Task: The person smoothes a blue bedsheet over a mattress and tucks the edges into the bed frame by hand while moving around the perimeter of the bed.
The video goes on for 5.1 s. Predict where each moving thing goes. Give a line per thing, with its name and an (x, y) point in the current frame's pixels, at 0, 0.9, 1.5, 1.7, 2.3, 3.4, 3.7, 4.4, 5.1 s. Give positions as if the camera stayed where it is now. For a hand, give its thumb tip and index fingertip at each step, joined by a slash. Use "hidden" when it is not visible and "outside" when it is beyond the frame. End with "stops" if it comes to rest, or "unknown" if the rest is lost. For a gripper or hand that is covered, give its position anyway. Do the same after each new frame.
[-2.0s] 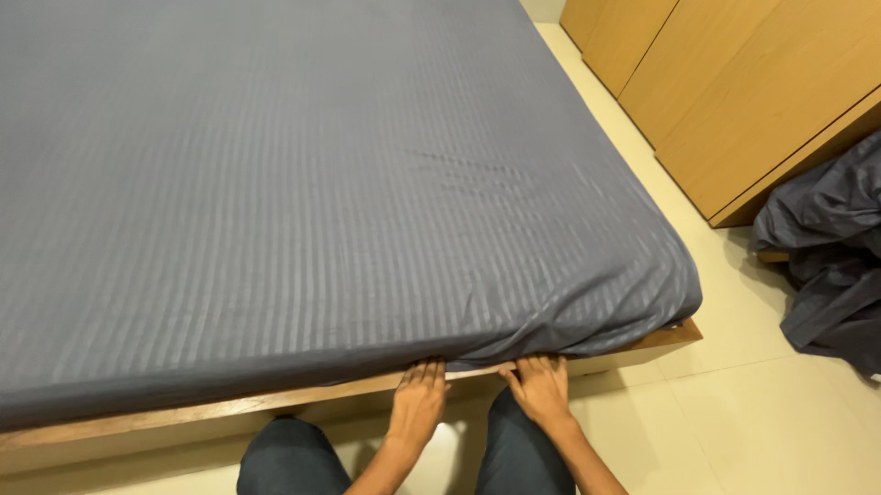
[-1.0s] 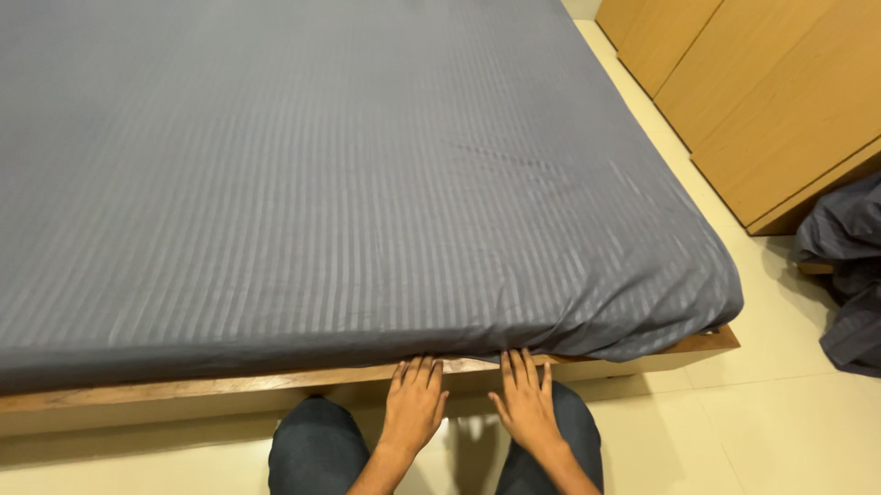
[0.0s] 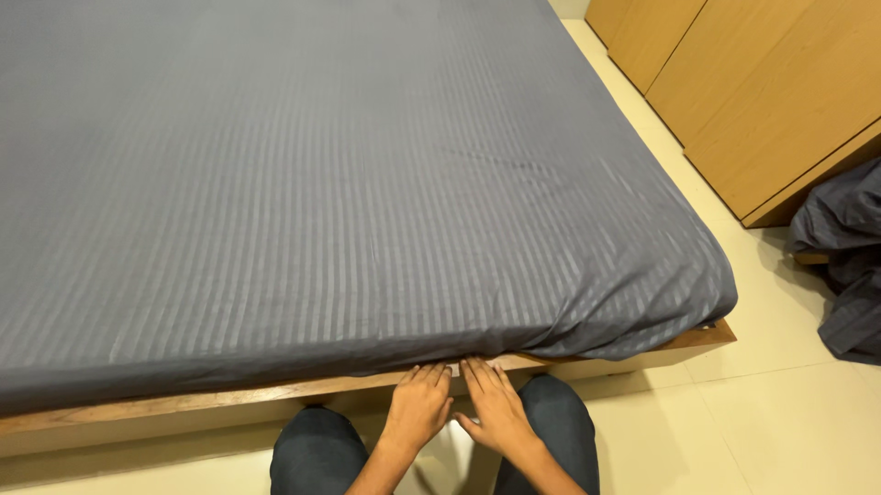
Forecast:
blue striped bedsheet: (328, 186) (352, 177) (352, 176) (357, 178) (360, 187) (366, 190) (380, 185) (372, 188) (356, 197)
left hand: (449, 399)/(446, 371) (444, 381)/(454, 351) (509, 367)/(519, 349) (519, 384)/(526, 363) (518, 375)/(526, 349) (539, 369)/(553, 357) (546, 373)/(555, 362) stops
right hand: (459, 416)/(465, 362) (499, 386)/(504, 355) (610, 352)/(621, 352) (586, 363)/(584, 344) (556, 378)/(564, 340) (597, 364)/(610, 332) (594, 378)/(600, 348) (604, 376)/(614, 346) (589, 370)/(595, 349)

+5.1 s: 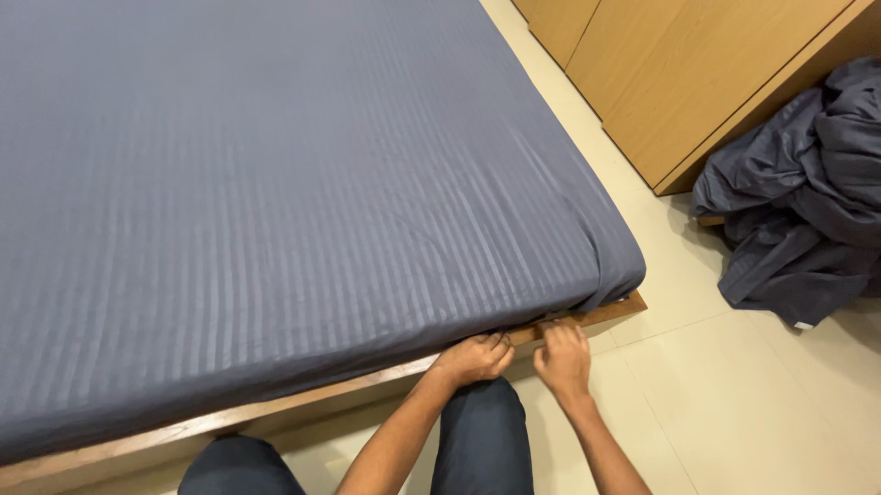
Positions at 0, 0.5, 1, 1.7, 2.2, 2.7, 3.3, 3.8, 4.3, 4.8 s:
blue striped bedsheet: (282, 193) (243, 218) (240, 222) (233, 222) (237, 214) (211, 223) (186, 239) (178, 232) (227, 211) (257, 211)
left hand: (500, 355)/(505, 343) (452, 383)/(456, 360) (423, 399)/(429, 362) (421, 410)/(421, 368) (381, 412)/(384, 380) (369, 413)/(378, 382) (367, 405)/(362, 391) (304, 343)/(278, 295) (413, 315)/(377, 264) (462, 308)/(443, 255)
right hand: (542, 347)/(547, 326) (498, 364)/(501, 332) (464, 384)/(466, 349) (455, 399)/(455, 354) (439, 397)/(442, 359) (430, 402)/(426, 365) (406, 401)/(405, 371) (426, 280)/(437, 245) (519, 273)/(519, 258) (616, 284)/(617, 284)

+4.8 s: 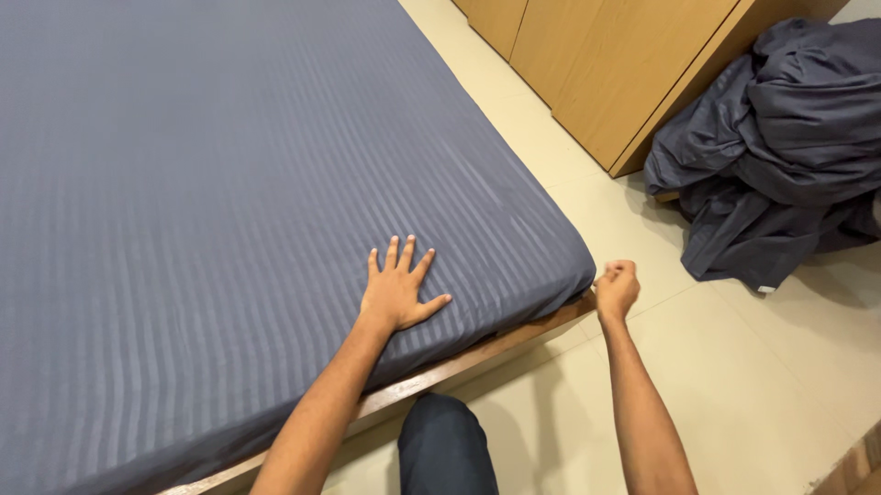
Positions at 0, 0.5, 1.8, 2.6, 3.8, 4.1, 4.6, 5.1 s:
blue striped bedsheet: (248, 220) (263, 216) (203, 235) (133, 261) (125, 239) (85, 248) (43, 259) outside
left hand: (450, 300)/(429, 250) (445, 298)/(427, 250) (436, 299)/(414, 254) (174, 335)/(115, 318) (33, 348)/outside (33, 348)/outside (53, 423)/(6, 386) outside
right hand: (608, 267)/(609, 267) (590, 292)/(590, 291) (450, 286)/(459, 250) (458, 289)/(467, 253) (378, 287)/(397, 249) (494, 262)/(528, 244) (213, 348)/(240, 289) (196, 364)/(194, 315)

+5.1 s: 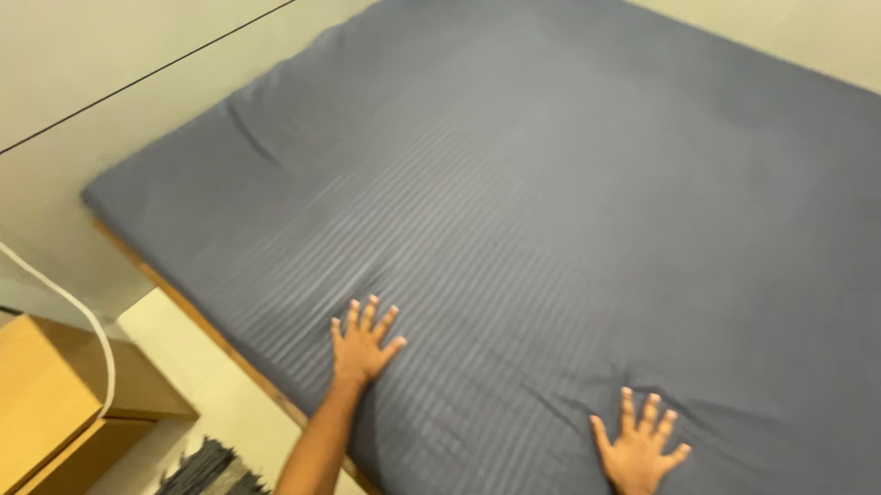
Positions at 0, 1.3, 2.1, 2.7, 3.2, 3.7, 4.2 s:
blue striped bedsheet: (523, 234) (393, 208) (352, 178) (325, 167) (326, 170) (341, 172) (369, 182)
left hand: (403, 343)/(392, 307) (198, 278)/(190, 251) (184, 284)/(160, 259) (85, 276)/(82, 279) (63, 285)/(65, 289) (121, 280)/(116, 265) (191, 293)/(195, 265)
right hand: (591, 419)/(627, 388) (363, 263)/(401, 243) (225, 229)/(251, 206) (180, 222)/(199, 206) (161, 244)/(179, 218) (168, 291)/(190, 256) (258, 280)/(279, 245)

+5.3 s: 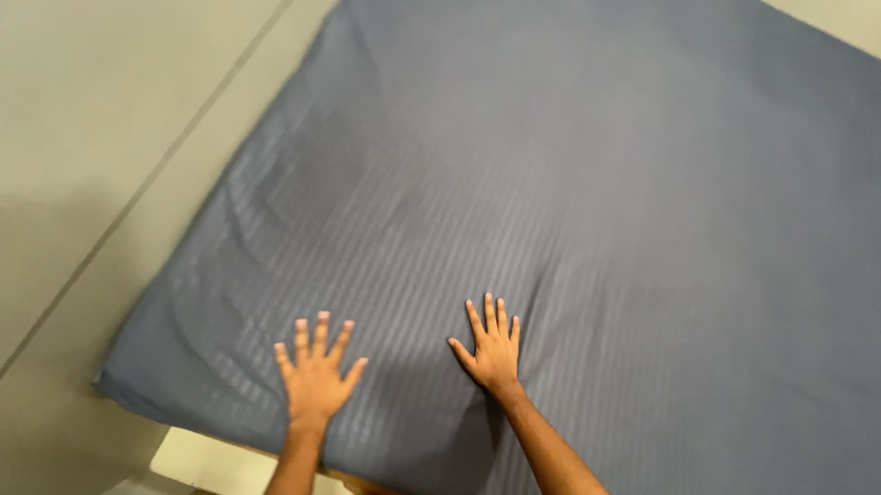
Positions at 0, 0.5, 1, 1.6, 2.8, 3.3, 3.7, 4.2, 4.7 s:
blue striped bedsheet: (551, 241) (555, 246) (590, 264) (607, 267) (654, 266) (673, 249) (676, 231) (706, 233) (697, 230)
left hand: (364, 358)/(348, 319) (454, 361)/(442, 321) (559, 386)/(544, 340) (595, 364)/(578, 327) (694, 445)/(684, 379) (720, 424)/(718, 367) (727, 429)/(749, 377) (768, 392)/(763, 343) (771, 395)/(769, 339)
right hand: (453, 341)/(474, 303) (559, 383)/(586, 354) (667, 421)/(701, 413) (678, 405)/(711, 389) (748, 459)/(784, 460) (782, 447)/(803, 444) (811, 449)/(809, 452) (846, 435)/(842, 442) (872, 437)/(869, 443)

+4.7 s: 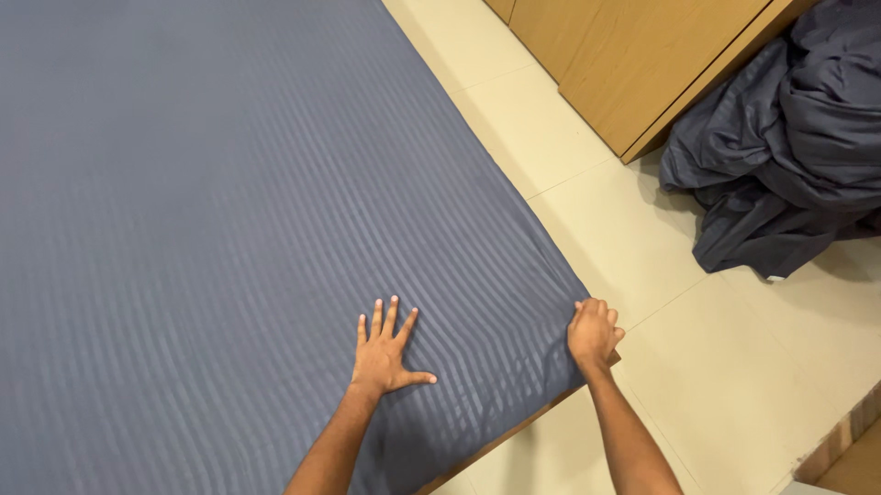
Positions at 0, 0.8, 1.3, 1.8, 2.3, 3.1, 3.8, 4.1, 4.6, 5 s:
blue striped bedsheet: (255, 254) (255, 261) (216, 248) (168, 247) (155, 248) (122, 248) (87, 245) (75, 236) (49, 222) (36, 288)
left hand: (435, 386)/(413, 309) (435, 380)/(412, 302) (424, 423)/(441, 382) (232, 443)/(193, 419) (281, 385)/(244, 364) (344, 344)/(304, 339) (282, 365)/(231, 368) (254, 378)/(204, 389) (296, 452)/(271, 490) (315, 435)/(280, 480)
right hand: (576, 304)/(581, 306) (510, 332)/(522, 297) (554, 321)/(582, 320) (434, 358)/(450, 317) (428, 336)/(443, 300) (367, 322)/(379, 282) (307, 305)/(280, 269) (299, 339)/(255, 317) (359, 383)/(315, 398) (259, 277)/(220, 260)

